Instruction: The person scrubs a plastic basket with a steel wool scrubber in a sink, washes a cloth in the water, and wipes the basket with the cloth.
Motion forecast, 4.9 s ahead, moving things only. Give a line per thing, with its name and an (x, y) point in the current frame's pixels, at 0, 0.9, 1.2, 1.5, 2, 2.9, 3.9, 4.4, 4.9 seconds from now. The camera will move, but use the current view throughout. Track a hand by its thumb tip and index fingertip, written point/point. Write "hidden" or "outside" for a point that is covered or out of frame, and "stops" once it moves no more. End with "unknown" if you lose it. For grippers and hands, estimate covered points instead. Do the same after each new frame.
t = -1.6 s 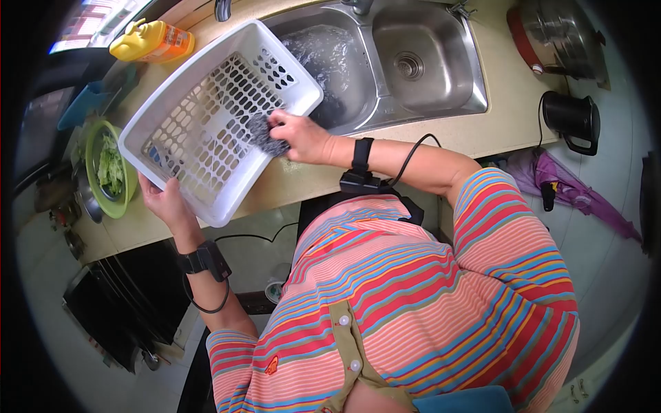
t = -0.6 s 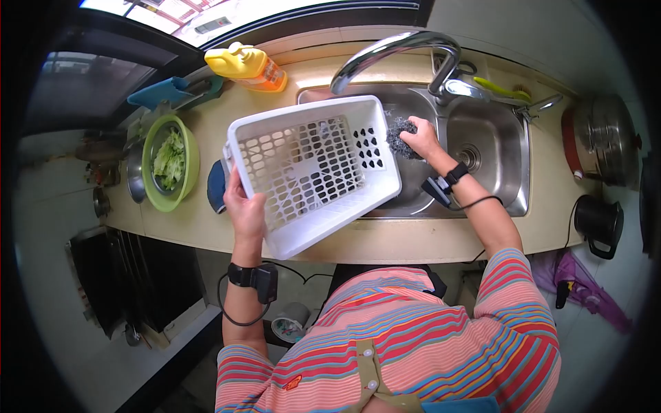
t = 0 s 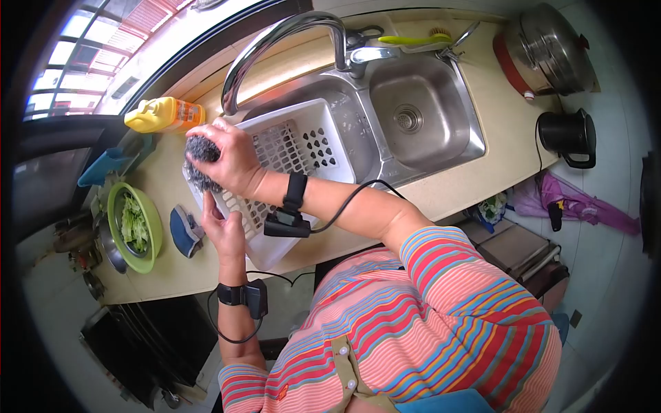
white perforated plastic basket stack: (277, 165) (248, 191) (255, 194) (267, 198) (311, 181) (418, 132) (449, 111) (448, 121) (448, 121)
steel wool scrubber: (203, 160) (334, 132) hidden hidden hidden hidden hidden hidden hidden
dark gray cloth: (338, 173) (338, 173) (338, 173) (338, 173) (338, 173) (338, 173) (338, 173) (311, 169) (297, 187)
left hand: (236, 212)/(216, 180) (207, 234)/(181, 203) (202, 241)/(178, 210) (201, 253)/(180, 217) (213, 234)/(204, 196) (351, 161)/(338, 110) (262, 162)/(264, 153) (310, 178)/(311, 161) (309, 174)/(312, 170)
right hand: (193, 157)/(195, 134) (328, 123)/(342, 116) (304, 148)/(305, 148) (332, 154)/(323, 148) (400, 157)/(388, 148) (499, 132)/(492, 124) (516, 107)/(526, 97) (397, 205)/(386, 194) (320, 167)/(324, 171)

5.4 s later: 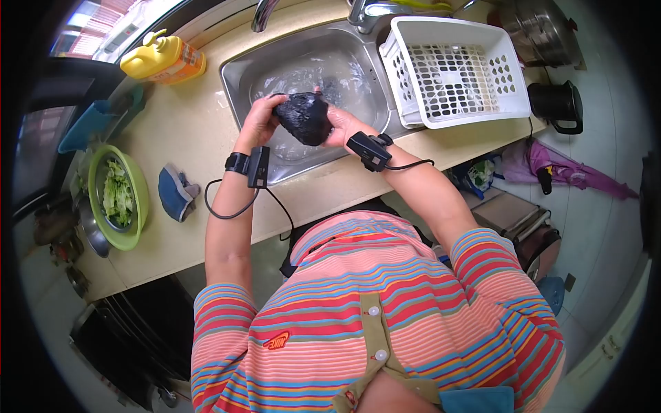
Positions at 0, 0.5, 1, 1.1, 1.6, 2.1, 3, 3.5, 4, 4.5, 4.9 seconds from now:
dark gray cloth: (305, 117) (298, 134) (299, 121) (296, 121) (298, 133) (366, 146) (503, 209) (460, 167) (422, 159) (295, 195) (221, 156)
left hand: (285, 92)/(288, 93) (284, 94)/(303, 96) (299, 89)/(298, 95) (301, 93)/(298, 99) (297, 105)/(288, 111) (284, 104)/(287, 115) (421, 191)/(421, 191) (350, 169)/(353, 169) (246, 206)/(252, 198) (214, 207)/(220, 199) (209, 212)/(216, 204)
right hand: (315, 85)/(298, 101) (303, 114)/(287, 120) (287, 142)/(291, 135) (287, 147)/(294, 135) (298, 154)/(304, 138) (369, 143)/(352, 141) (551, 193)/(548, 190) (426, 160)/(428, 149) (404, 186)/(390, 164) (284, 227)/(259, 211) (206, 151)/(204, 121)

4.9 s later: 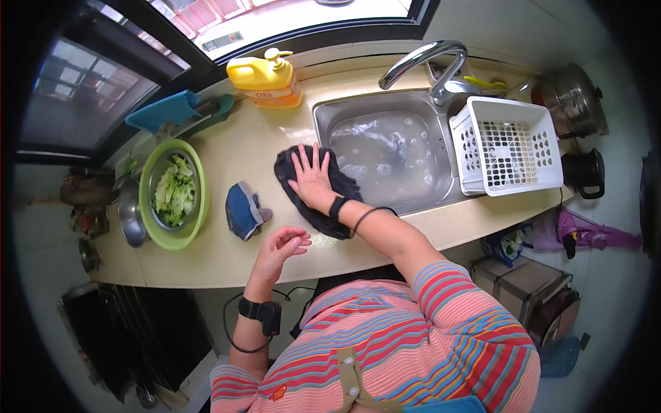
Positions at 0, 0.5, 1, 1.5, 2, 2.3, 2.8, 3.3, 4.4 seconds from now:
dark gray cloth: (316, 188) (320, 156) (354, 215) (393, 195) (371, 171) (381, 181) (373, 173) (369, 177) (395, 192)
left hand: (299, 236)/(304, 230) (311, 241)/(314, 236) (367, 198)/(363, 187) (374, 187)/(383, 162) (369, 188)/(366, 171) (377, 200)/(369, 191) (366, 179)/(361, 162) (350, 192)/(348, 186) (411, 170)/(410, 145)
right hand: (291, 180)/(296, 152) (307, 141)/(329, 122) (357, 212)/(370, 207) (406, 189)/(399, 187) (408, 166)/(399, 153) (408, 177)/(405, 175) (398, 166)/(398, 159) (408, 139)/(416, 126) (426, 131)/(423, 123)

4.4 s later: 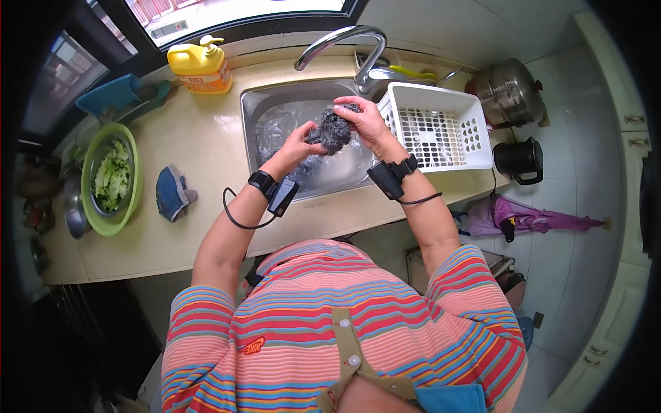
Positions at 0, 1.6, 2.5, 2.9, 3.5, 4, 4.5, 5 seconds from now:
steel wool scrubber: (335, 128) (326, 149) (318, 123) (318, 146) outside outside stops
dark gray cloth: (308, 165) (308, 165) (297, 169) (297, 166) (297, 162) stops
left hand: (324, 147)/(325, 124) (278, 170)/(274, 150) (282, 165)/(277, 145) unknown
right hand: (336, 107)/(335, 101) (335, 144)/(334, 140) (321, 126)/(320, 113) (315, 153)/(314, 135) outside outside (318, 68)/(318, 56) (325, 162)/(322, 159)

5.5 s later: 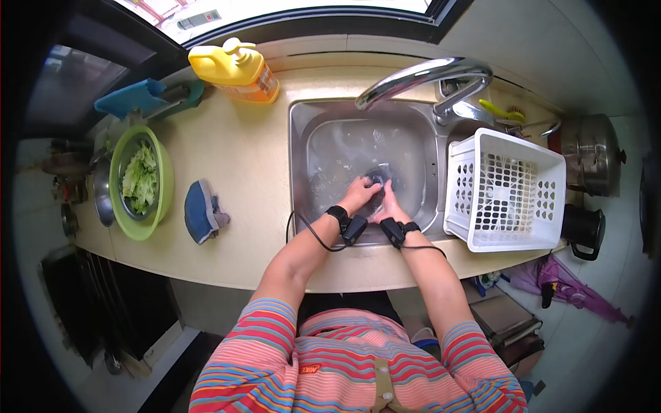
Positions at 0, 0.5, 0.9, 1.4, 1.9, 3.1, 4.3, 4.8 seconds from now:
dark gray cloth: (376, 186) (382, 197) (368, 197) (375, 196) (380, 196) (395, 184) (374, 215) (367, 206)
left hand: (380, 184)/(375, 181) (388, 177)/(381, 178) (338, 169)/(332, 169) (384, 180)/(379, 184) (385, 172)/(380, 180) (406, 182)/(398, 181) (358, 192)/(359, 182) (322, 166)/(326, 166)
right hand: (388, 176)/(365, 181) (381, 178)/(374, 180) (400, 185)/(406, 181) (393, 170)/(369, 179) (381, 179)/(374, 181) (397, 170)/(384, 175) (389, 202)/(382, 195) (420, 220)/(420, 206)

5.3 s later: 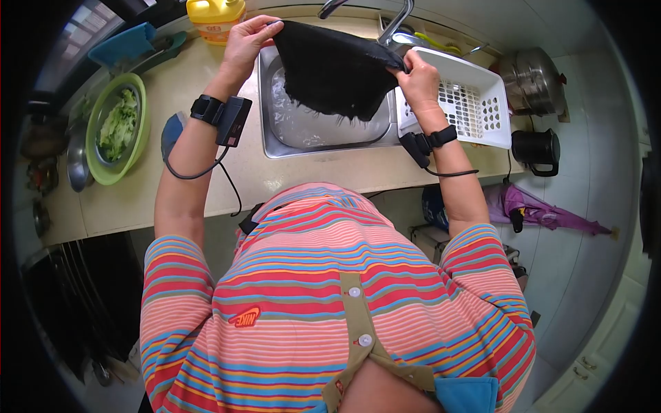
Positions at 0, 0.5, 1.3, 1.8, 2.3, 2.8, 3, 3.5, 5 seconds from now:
dark gray cloth: (335, 70) (319, 100) (336, 69) (337, 74) (333, 103) (313, 93) (313, 98) (314, 103) (328, 91)
left hand: (279, 23)/(283, 21) (292, 116)/(292, 105) (331, 107)/(338, 70) (319, 93)/(320, 80) (328, 109)/(333, 97) (275, 68)/(315, 74) (293, 73)/(308, 69) (321, 82)/(314, 80) (334, 67)/(326, 65)
right hand: (386, 68)/(403, 66) (341, 117)/(340, 112) (350, 54)/(345, 49) (366, 71)/(365, 66) (325, 104)/(320, 106) (326, 81)/(304, 90) (333, 78)/(296, 96) (302, 109)/(306, 110) (334, 73)/(320, 86)

